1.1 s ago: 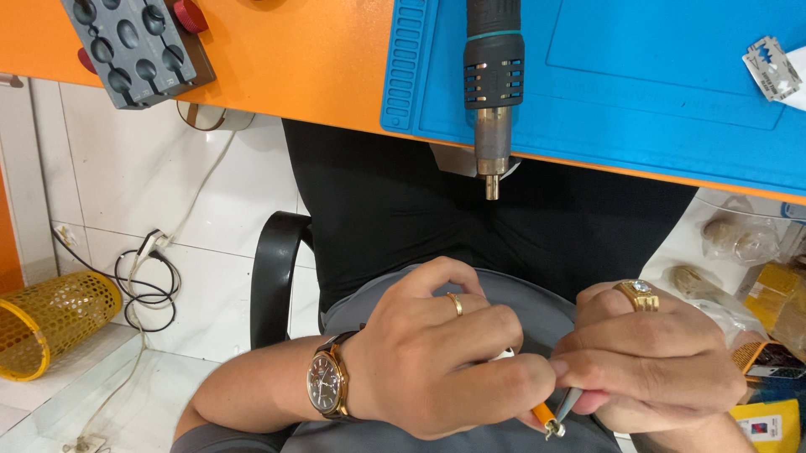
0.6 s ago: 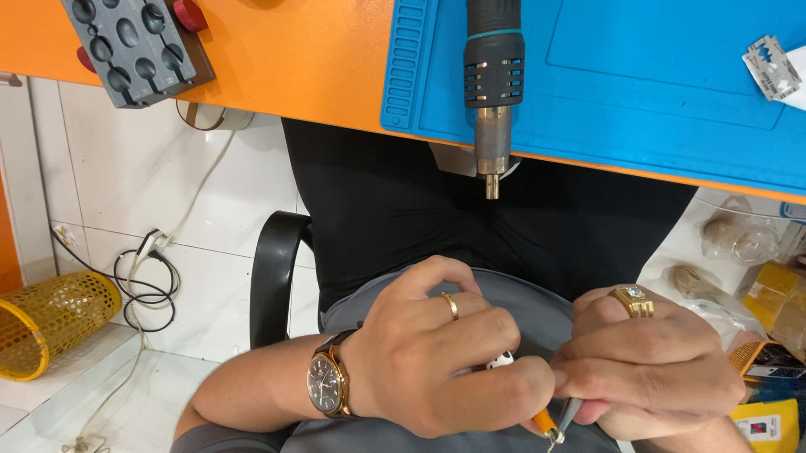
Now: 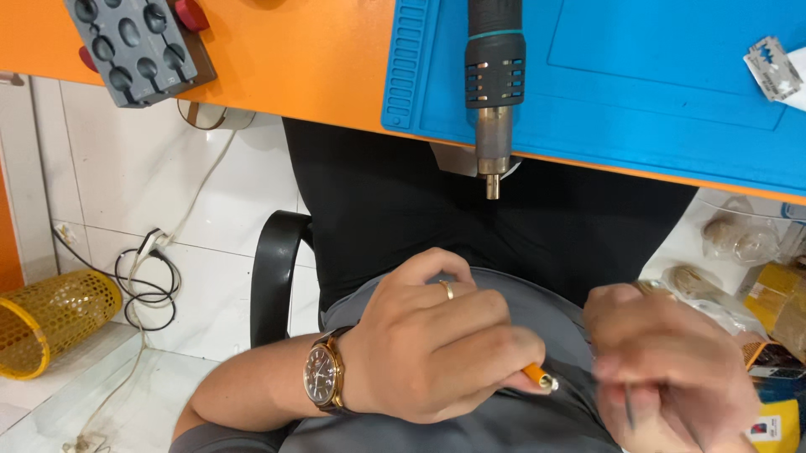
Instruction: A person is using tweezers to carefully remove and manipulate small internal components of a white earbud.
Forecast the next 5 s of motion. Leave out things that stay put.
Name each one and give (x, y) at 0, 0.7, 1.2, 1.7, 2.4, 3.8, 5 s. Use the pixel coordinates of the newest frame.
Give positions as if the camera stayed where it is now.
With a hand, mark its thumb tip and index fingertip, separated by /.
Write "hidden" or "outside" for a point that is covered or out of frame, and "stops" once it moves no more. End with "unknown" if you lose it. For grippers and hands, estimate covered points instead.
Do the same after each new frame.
white earbud with orange stem: (535, 374) (552, 362) (550, 364) (556, 376) (498, 286) (594, 364) (556, 430)
metal tweezers: (655, 409) (675, 420) (682, 384) (686, 384) (645, 315) (697, 427) (721, 439)
left hand: (533, 364)/(524, 351) (546, 361)/(537, 334) (550, 369)/(524, 357) (555, 377)/(533, 365) (499, 297)/(531, 273) (576, 369)/(623, 340) (566, 408)/(576, 395)
right hand: (618, 400)/(595, 363) (574, 366)/(568, 343) (578, 366)/(548, 336) (581, 373)/(548, 358) (658, 324)/(619, 290) (601, 360)/(615, 346) outside

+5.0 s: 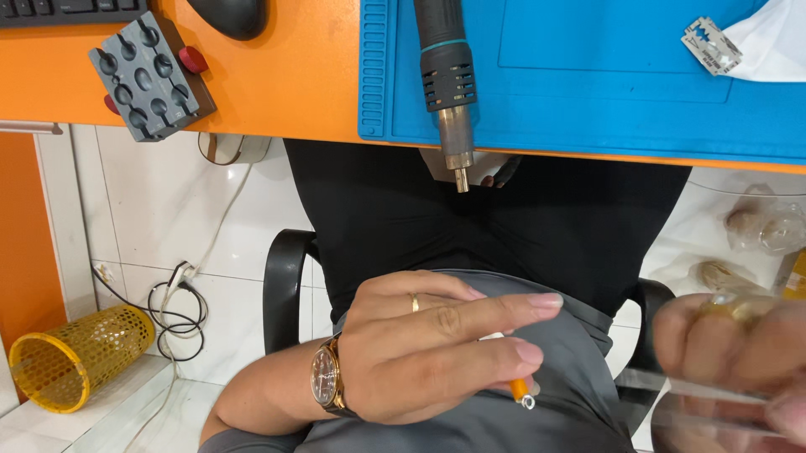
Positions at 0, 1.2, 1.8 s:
white earbud with orange stem: (518, 385) (531, 376) (530, 366)
metal tweezers: (693, 393) (585, 424) (590, 418)
left hand: (530, 367)/(532, 349) (523, 375)/(548, 355) (524, 366)/(549, 346)
right hand: (771, 449)/(759, 444) outside/(579, 410) outside/(577, 391)

